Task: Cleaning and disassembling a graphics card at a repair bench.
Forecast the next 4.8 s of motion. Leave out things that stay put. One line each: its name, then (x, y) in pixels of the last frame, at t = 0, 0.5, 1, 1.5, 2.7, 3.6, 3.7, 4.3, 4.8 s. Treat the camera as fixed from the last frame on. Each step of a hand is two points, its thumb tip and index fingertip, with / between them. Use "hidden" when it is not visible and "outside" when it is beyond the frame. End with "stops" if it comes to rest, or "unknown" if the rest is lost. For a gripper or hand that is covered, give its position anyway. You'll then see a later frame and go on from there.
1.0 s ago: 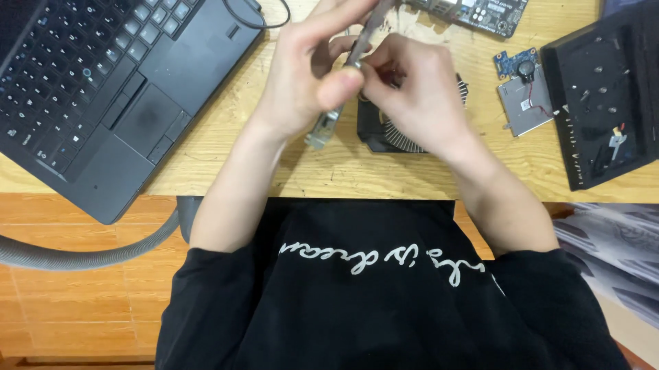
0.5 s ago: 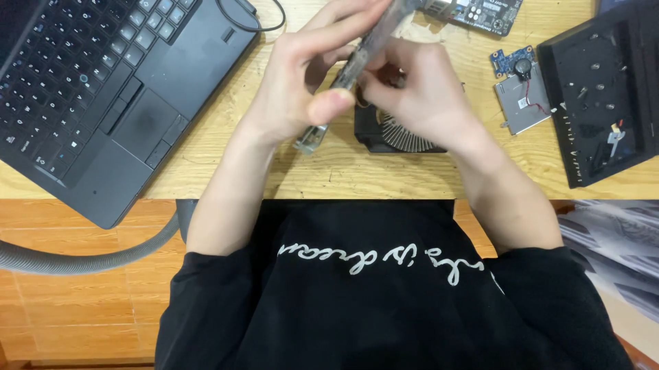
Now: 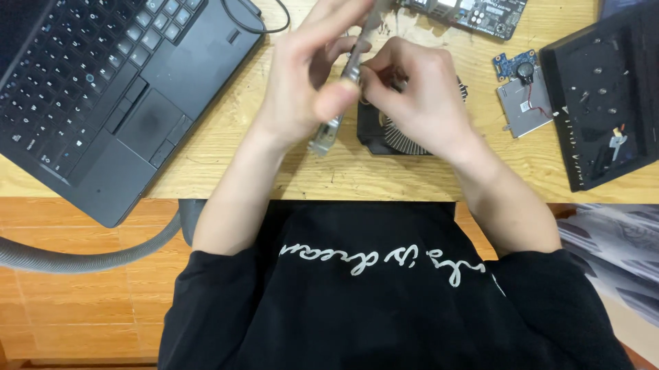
blue graphics card circuit board: (357, 57) (295, 50) (381, 51) (275, 58) (389, 92) (399, 138) (409, 146) (418, 137) (418, 137)
black cooler fan with round heatsink: (404, 123) (404, 123) (439, 108) (449, 86) (584, 75) (621, 70) (645, 56) outside outside
left hand: (340, 90)/outside (292, 79)/outside (364, 136)/(356, 16) (280, 129)/(320, 11) (350, 81)/(381, 89) (368, 177)/(381, 154) (372, 179)/(392, 168) (381, 188)/(403, 181) (371, 162)/(377, 161)
right hand: (365, 76)/(374, 76) (395, 101)/(392, 76) (430, 155)/(445, 64) (441, 138)/(465, 47) (648, 109)/(619, 45) outside/(648, 36) outside (583, 45)/outside (600, 83)/outside

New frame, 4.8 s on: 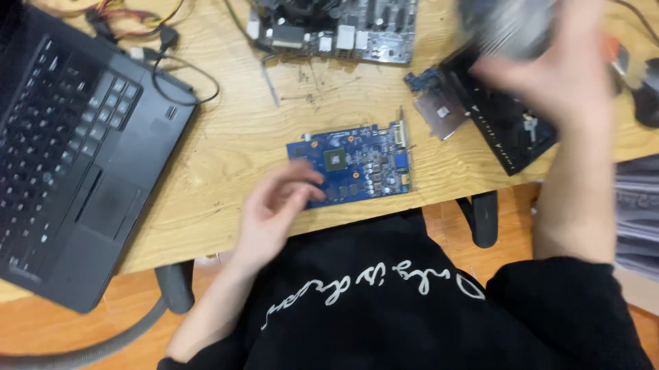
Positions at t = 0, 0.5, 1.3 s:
black cooler fan with round heatsink: (510, 21) (348, 173) (137, 26)
left hand: (308, 197)/(314, 195) (312, 198)/(316, 161) (119, 61)/(132, 43)
right hand: (475, 85)/(525, 7) (360, 226)/(345, 153) (409, 146)/(420, 93)

